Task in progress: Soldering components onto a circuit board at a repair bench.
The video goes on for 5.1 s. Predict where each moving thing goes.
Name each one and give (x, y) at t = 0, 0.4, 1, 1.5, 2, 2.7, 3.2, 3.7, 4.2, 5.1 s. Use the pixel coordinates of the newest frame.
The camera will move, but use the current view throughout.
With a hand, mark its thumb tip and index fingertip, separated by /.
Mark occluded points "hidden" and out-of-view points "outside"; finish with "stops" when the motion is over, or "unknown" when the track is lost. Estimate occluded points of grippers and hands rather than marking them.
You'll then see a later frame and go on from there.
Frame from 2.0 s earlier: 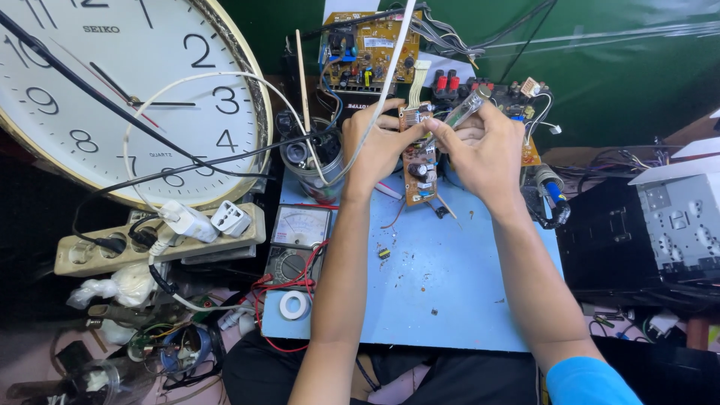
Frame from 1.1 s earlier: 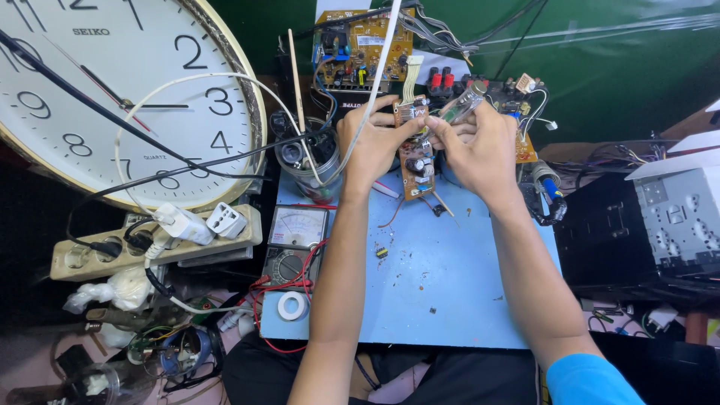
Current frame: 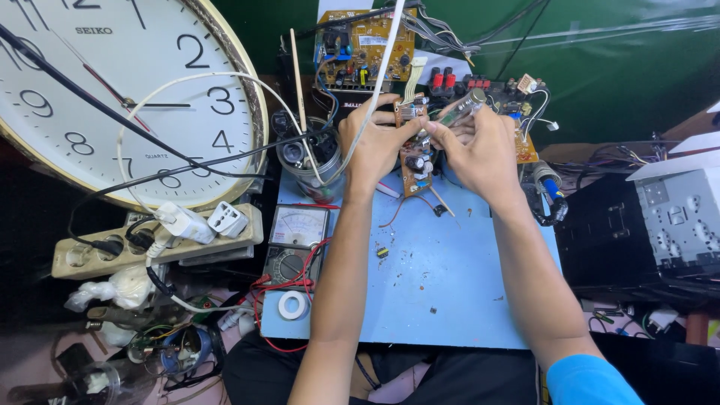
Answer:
narrow brown circuit board with ribbon cable: (414, 150) (414, 151) (411, 151) (414, 152) (412, 152) (408, 160) (405, 162) (391, 162) stops
clear-handled cordless soldering iron: (454, 113) (460, 108) (456, 108) (456, 108) (460, 107) (462, 114) (464, 113) (432, 125) (425, 130) (428, 119)
left hand: (421, 122)/(397, 96) (421, 122)/(398, 95) (421, 123)/(398, 97) (421, 124)/(400, 97) (421, 123)/(399, 98) (422, 146)/(409, 126) (408, 144)/(398, 131) (374, 114)/(375, 109) (371, 110)/(374, 104) (376, 114)/(378, 108)
right hand: (435, 122)/(445, 114) (439, 117)/(450, 118) (434, 118)/(442, 119) (434, 120)/(443, 119) (436, 116)/(443, 120) (445, 120)/(452, 112) (447, 123)/(454, 117) (420, 138)/(422, 121) (413, 145)/(417, 124) (416, 124)/(423, 111)

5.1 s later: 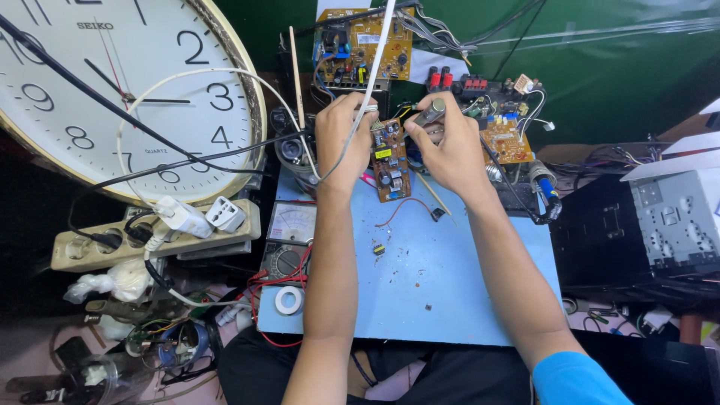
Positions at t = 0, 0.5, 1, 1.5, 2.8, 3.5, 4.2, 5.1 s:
left hand: (373, 112)/(375, 106) (370, 110)/(375, 102) (375, 111)/(377, 103) (376, 110)/(380, 102) (379, 108)/(377, 102) (389, 117)/(390, 112) (379, 161)/(374, 145) (383, 150)/(368, 141)

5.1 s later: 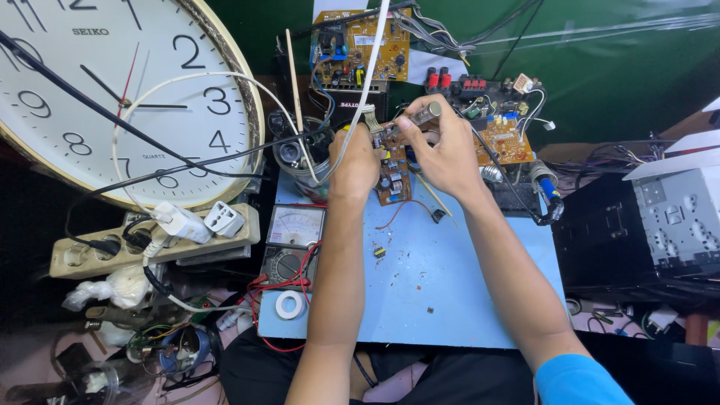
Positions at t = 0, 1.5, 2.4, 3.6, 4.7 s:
narrow brown circuit board with ribbon cable: (390, 163) (397, 173) (403, 177) (404, 169) (399, 166)
clear-handled cordless soldering iron: (420, 118) (430, 138) (433, 144) stops
left hand: (383, 152)/(368, 143) (391, 158)/(377, 136) (391, 160)/(383, 142) (392, 154)/(380, 138) (391, 149)/(377, 134)
right hand: (404, 117)/(411, 113) (422, 142)/(415, 140) (426, 150)/(417, 146) (435, 150)/(418, 143) (428, 145)/(418, 133)

